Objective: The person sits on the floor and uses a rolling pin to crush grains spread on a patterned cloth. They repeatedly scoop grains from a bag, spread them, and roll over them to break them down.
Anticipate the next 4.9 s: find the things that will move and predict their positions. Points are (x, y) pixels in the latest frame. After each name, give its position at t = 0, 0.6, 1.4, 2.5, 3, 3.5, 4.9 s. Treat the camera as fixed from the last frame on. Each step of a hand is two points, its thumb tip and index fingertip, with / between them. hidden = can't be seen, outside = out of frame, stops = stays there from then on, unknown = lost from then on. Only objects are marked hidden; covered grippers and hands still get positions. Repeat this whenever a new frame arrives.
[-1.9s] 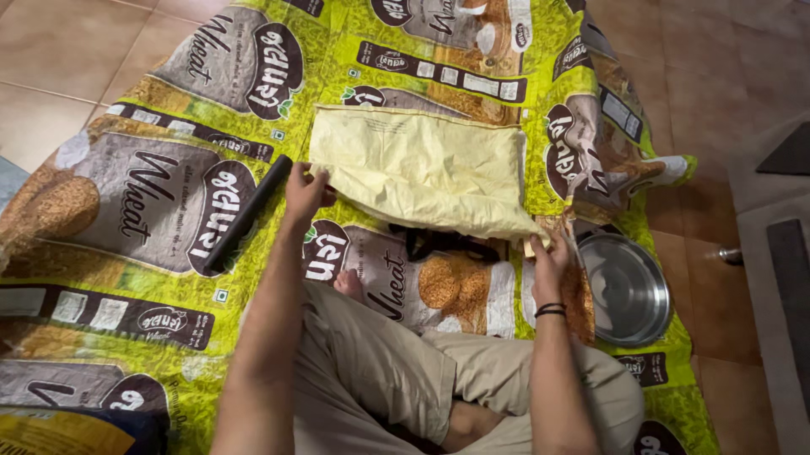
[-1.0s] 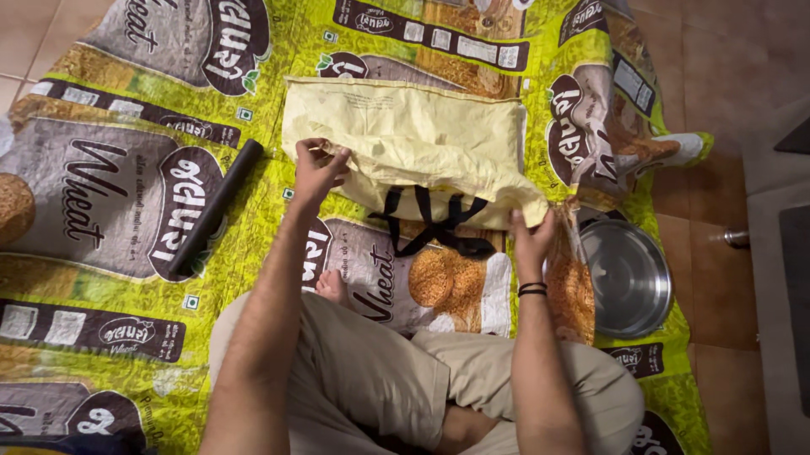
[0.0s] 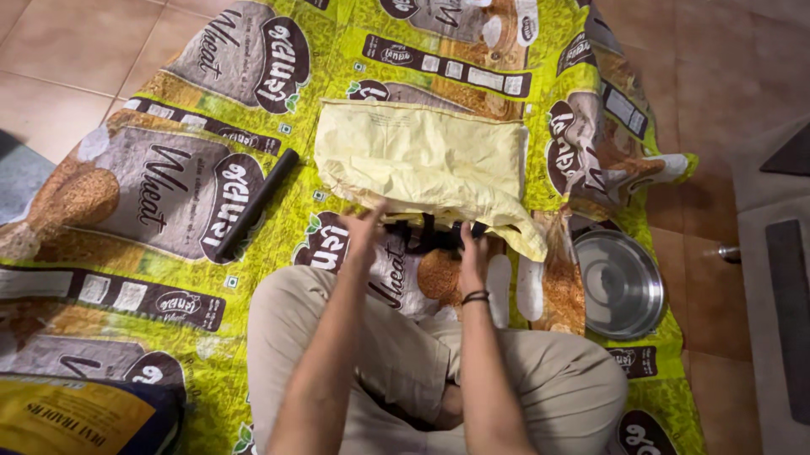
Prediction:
yellow grain bag with black handles: (424, 171) (420, 176) (416, 175) (424, 209) (413, 214) (419, 245) (450, 168)
left hand: (384, 209)/(354, 209) (401, 220)/(393, 220) (390, 242)/(382, 252) (371, 251)/(372, 255) (364, 243)/(367, 248) (318, 237)/(256, 194) (313, 44)/(283, 21)
right hand: (467, 228)/(469, 227) (471, 237)/(473, 227) (476, 192)/(463, 185) (518, 119)/(518, 105) (510, 124)/(510, 112) (522, 285)/(553, 254) (606, 136)/(612, 135)

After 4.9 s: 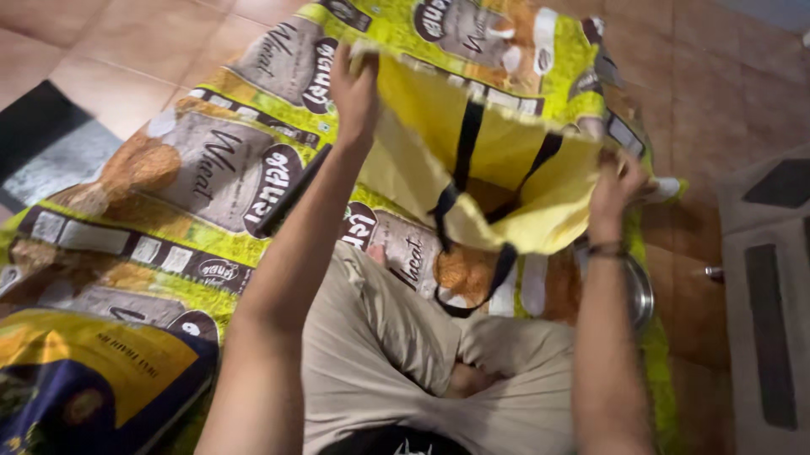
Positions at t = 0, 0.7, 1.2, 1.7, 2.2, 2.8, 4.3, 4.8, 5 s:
yellow grain bag with black handles: (475, 164) (206, 103) (246, 225) (230, 230) stops
left hand: (372, 53)/(348, 33) outside (118, 306)/(85, 293) outside outside (413, 126)/(427, 103) (422, 180)/(414, 157) (423, 185)/(424, 165) (377, 188)/(362, 161)
right hand: (607, 151)/(612, 151) outside (324, 161)/(321, 138) (804, 387)/outside outside (551, 303)/(556, 285) (442, 208)/(461, 190) (448, 220)/(449, 197) (378, 241)/(373, 217)

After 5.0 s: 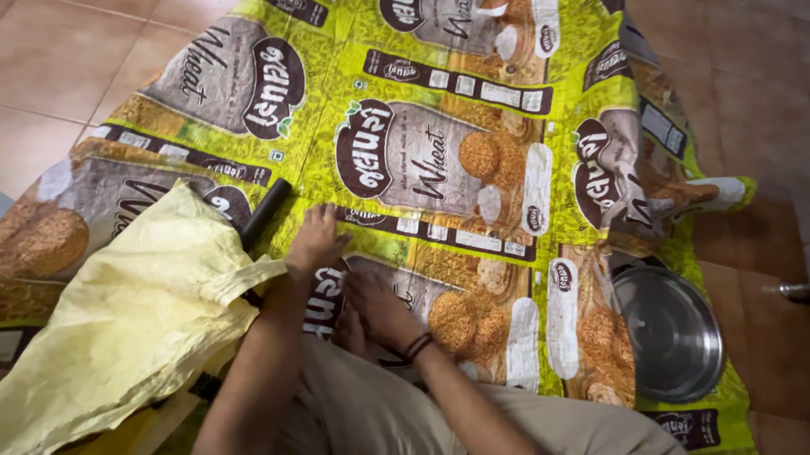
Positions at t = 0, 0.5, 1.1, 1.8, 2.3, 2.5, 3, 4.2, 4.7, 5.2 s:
left hand: (353, 234)/(332, 200) (386, 237)/(361, 208) (391, 215)/(371, 178) (451, 246)/(443, 212) (406, 240)/(388, 205) (411, 239)/(395, 205) (432, 242)/(421, 209) (458, 249)/(459, 216) (456, 256)/(448, 220) (405, 232)/(411, 206)
right hand: (356, 310)/(347, 278) (417, 260)/(418, 232) (493, 281)/(535, 269) (462, 274)/(468, 253) (388, 359)/(373, 336) (409, 300)/(398, 282) (394, 332)/(381, 312) (490, 282)/(506, 266) (480, 267)/(510, 250) (441, 279)/(460, 246)

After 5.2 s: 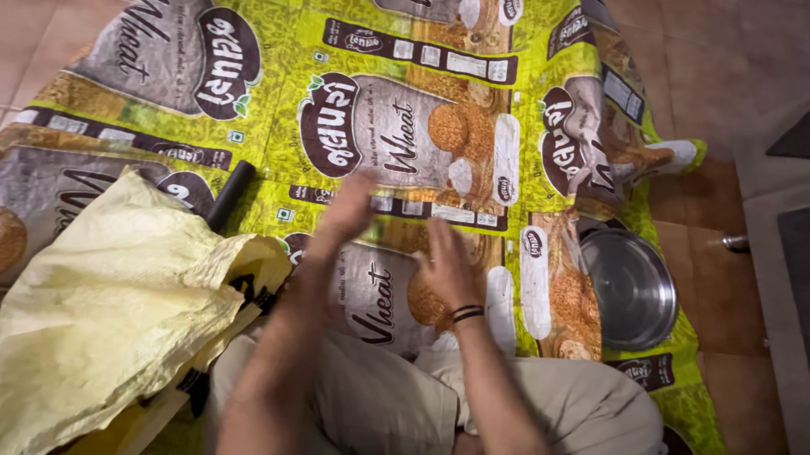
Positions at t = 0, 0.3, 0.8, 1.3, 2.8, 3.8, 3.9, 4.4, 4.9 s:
black rolling pin: (229, 197) (229, 197) (229, 197) (229, 197) (229, 197) (229, 197) (229, 197) (247, 211) (399, 229)
green patterned wheat-print sheet: (367, 209) (367, 209) (367, 209) (370, 204) (385, 210) stops
left hand: (376, 206)/(380, 180) (221, 211)/(194, 184) (243, 216)/(215, 188) (285, 190)/(263, 149) (347, 162)/(330, 130) (228, 243)/(200, 235) (228, 240)/(202, 234) (243, 236)/(231, 220) (389, 236)/(403, 225)
right hand: (415, 251)/(431, 217) (369, 264)/(370, 231) (500, 204)/(496, 202) (595, 201)/(604, 181) (581, 239)/(598, 210) (470, 266)/(513, 258) (455, 258)/(490, 242) (433, 269)/(443, 241) (455, 256)/(468, 220)

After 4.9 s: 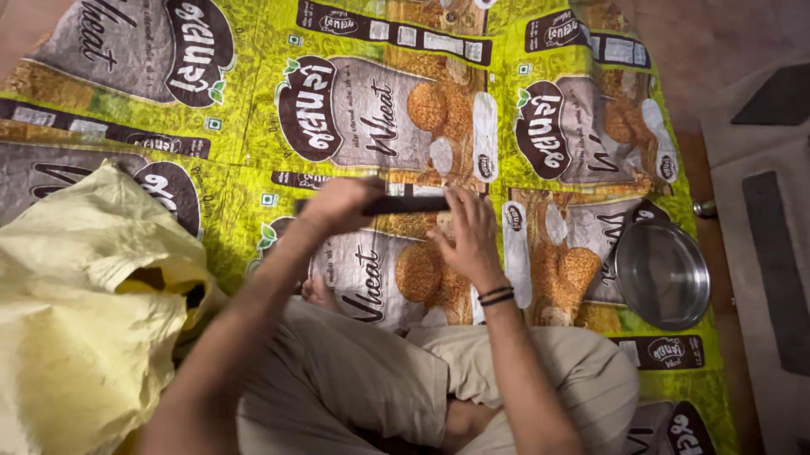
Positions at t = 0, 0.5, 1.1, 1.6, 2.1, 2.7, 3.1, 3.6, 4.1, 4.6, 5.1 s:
black rolling pin: (380, 205) (404, 243) (394, 228) (399, 203) (397, 233) (402, 200) (398, 215) (404, 224) (407, 201) (406, 229) (409, 190)
left hand: (371, 214)/(384, 202) (398, 247)/(401, 236) (380, 201)/(361, 165) (372, 154)/(358, 124) (372, 211)/(355, 179) (371, 146)/(363, 121) (374, 186)/(358, 152) (382, 204)/(365, 169) (386, 160)/(380, 127) (387, 215)/(370, 180) (390, 141)/(385, 111)
right hand: (437, 230)/(448, 194) (442, 254)/(440, 235) (428, 213)/(446, 183) (424, 167)/(442, 139) (428, 226)/(443, 200) (425, 165)/(438, 133) (420, 193)/(437, 163) (430, 209)/(441, 184) (428, 167)/(445, 141) (429, 222)/(441, 198) (439, 152)/(448, 126)

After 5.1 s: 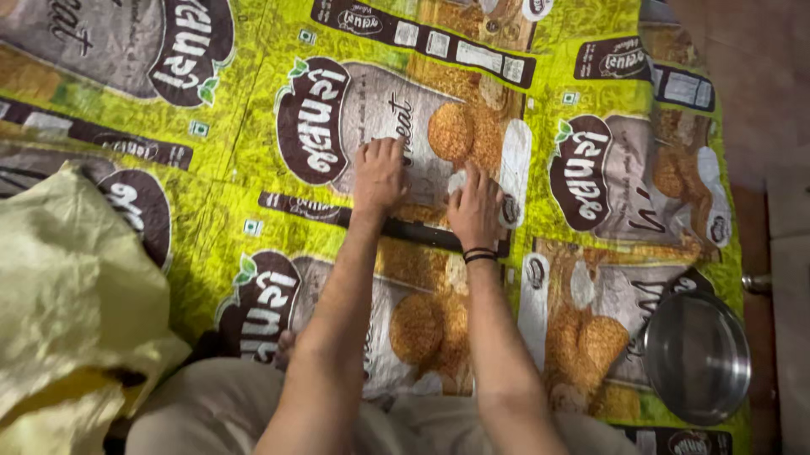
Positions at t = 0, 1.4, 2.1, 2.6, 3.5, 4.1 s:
black rolling pin: (418, 234) (417, 225) (421, 207) (406, 252) (411, 223) (399, 269)
left hand: (403, 173)/(401, 141) (387, 157)/(389, 135) (399, 130)/(401, 120) (372, 219)/(375, 193) (380, 156)/(380, 142) (369, 251)/(354, 215)
right hand: (458, 191)/(471, 163) (477, 182)/(471, 165) (468, 149)/(465, 134) (450, 238)/(456, 220) (454, 171)/(460, 157) (431, 265)/(455, 241)

